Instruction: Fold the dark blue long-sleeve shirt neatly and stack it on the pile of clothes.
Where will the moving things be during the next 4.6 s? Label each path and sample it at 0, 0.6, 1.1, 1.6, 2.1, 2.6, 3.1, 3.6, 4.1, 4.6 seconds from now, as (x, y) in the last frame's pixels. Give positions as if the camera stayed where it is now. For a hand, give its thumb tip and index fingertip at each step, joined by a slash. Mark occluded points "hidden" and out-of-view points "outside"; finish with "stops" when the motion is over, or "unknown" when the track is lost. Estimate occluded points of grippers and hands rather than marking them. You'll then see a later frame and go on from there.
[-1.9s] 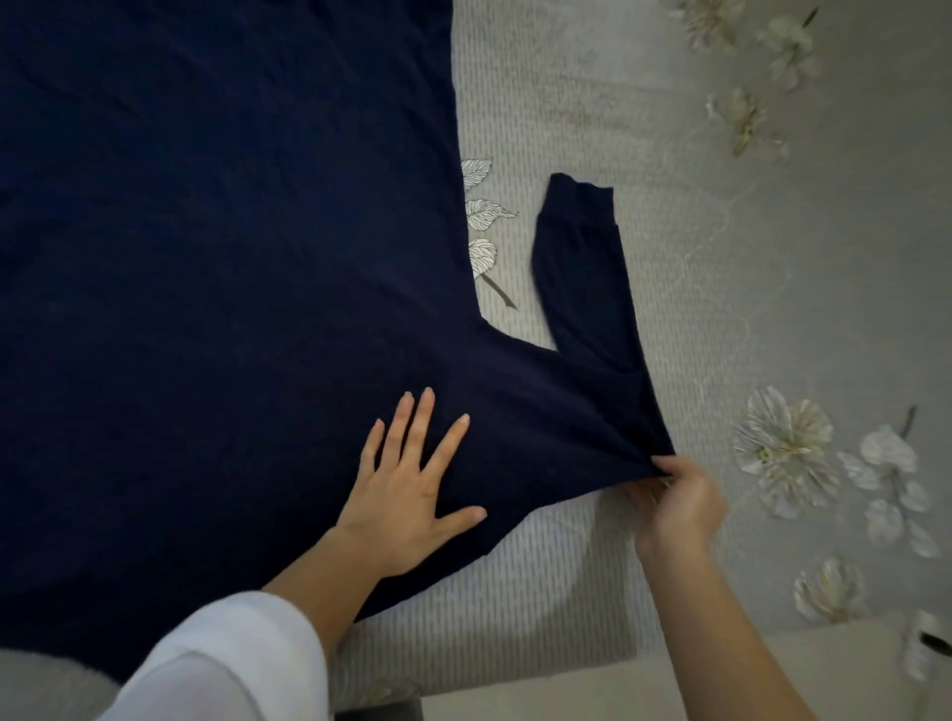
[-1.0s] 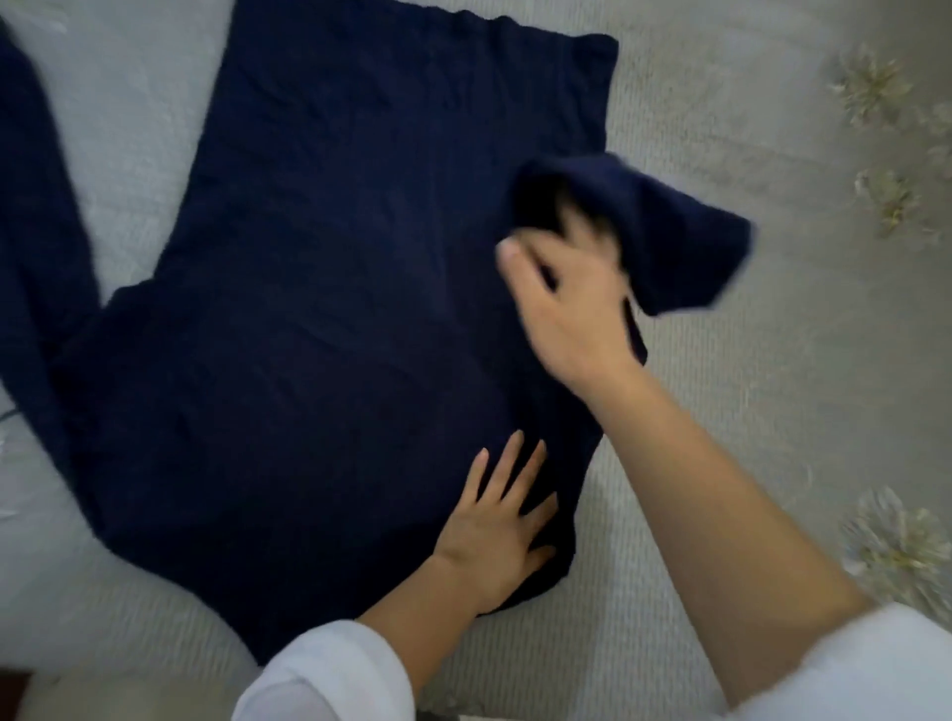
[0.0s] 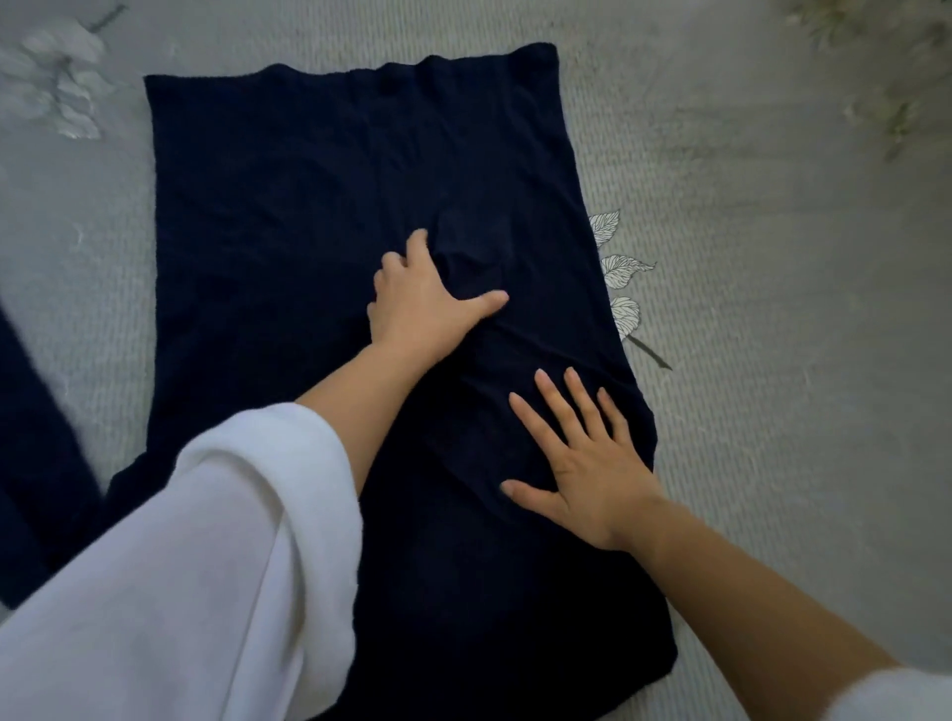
dark blue long-sleeve shirt: (402, 364) (396, 350) (381, 360) (370, 381) (253, 407) (113, 456) (411, 398) (409, 404) (439, 377) (398, 404)
left hand: (498, 291)/(416, 226) (314, 225)/(304, 217) (297, 285)/(222, 205) outside outside outside (244, 536)/(237, 426) (222, 577)/(182, 472) (217, 651)/(285, 547) (321, 621)/(295, 537)
right hand: (504, 480)/(520, 388) (501, 479)/(517, 387) (496, 478)/(510, 389) (246, 526)/(246, 433) (225, 525)/(233, 438) (223, 527)/(221, 437) (351, 336)/(324, 357) (309, 253)/(310, 235) (527, 309)/(544, 257) (482, 445)/(477, 370)

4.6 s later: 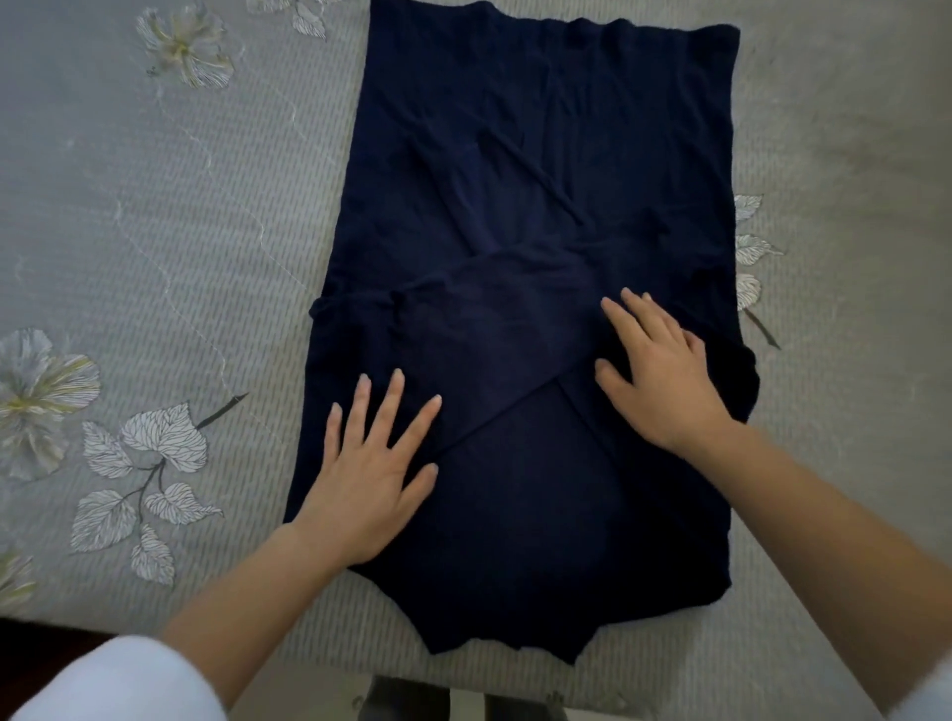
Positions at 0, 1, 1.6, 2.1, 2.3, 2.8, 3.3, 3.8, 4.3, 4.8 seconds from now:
dark blue long-sleeve shirt: (528, 312) (535, 353) (533, 321) (516, 277) (519, 278) (518, 277) (523, 342) (510, 336) (456, 300) (395, 294)
left hand: (436, 462)/(430, 390) (414, 572)/(419, 599) (414, 252)/(428, 272) (426, 243)/(420, 192) (423, 296)/(411, 244) (441, 430)/(516, 355) (397, 513)/(443, 417) (628, 568)/(638, 468) (467, 382)/(482, 349) (253, 379)/(277, 382)
right hand: (597, 362)/(608, 298) (641, 580)/(590, 531) (665, 277)/(661, 295) (602, 243)/(613, 197) (606, 291)/(610, 241) (686, 348)/(729, 337) (666, 510)/(650, 510) (690, 374)/(682, 386) (620, 207)/(638, 210) (421, 229)/(437, 193)

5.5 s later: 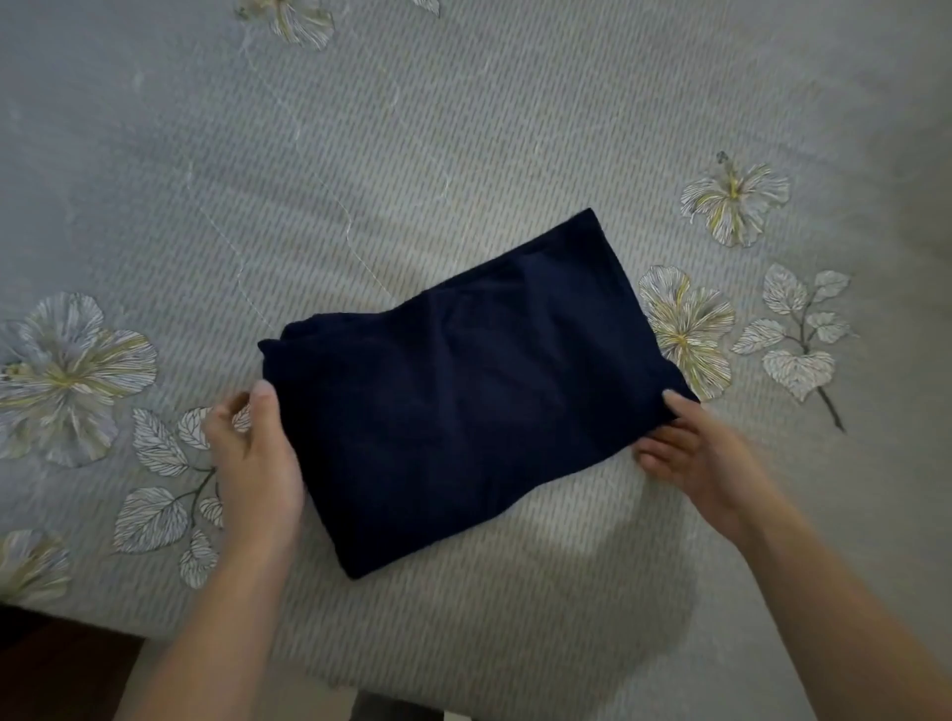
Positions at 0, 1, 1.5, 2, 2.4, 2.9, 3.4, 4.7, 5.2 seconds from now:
dark blue long-sleeve shirt: (469, 394) (485, 409) (479, 428) outside outside outside outside outside outside
left hand: (258, 380)/(255, 382) (350, 387)/(314, 336) (346, 448)/(332, 425) outside/(912, 620) unknown
right hand: (653, 401)/(637, 412) (593, 305)/(613, 260) (628, 377)/(631, 376) outside unknown

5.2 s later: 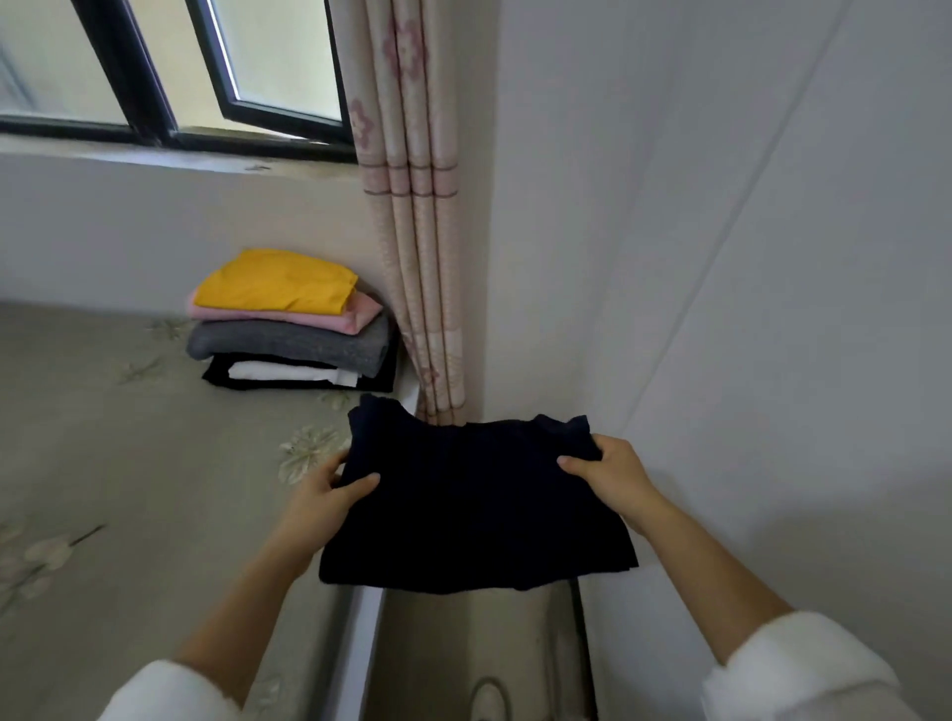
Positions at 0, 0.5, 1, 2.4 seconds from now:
dark blue long-sleeve shirt: (476, 502) (396, 341) (292, 255) (276, 269)
left hand: (377, 474)/(372, 448) (320, 327)/(320, 316) (226, 233)/(226, 229) (257, 282)/(243, 276)
right hand: (555, 457)/(557, 446) (449, 310)/(448, 300) (354, 242)/(349, 237) (309, 296)/(312, 294)

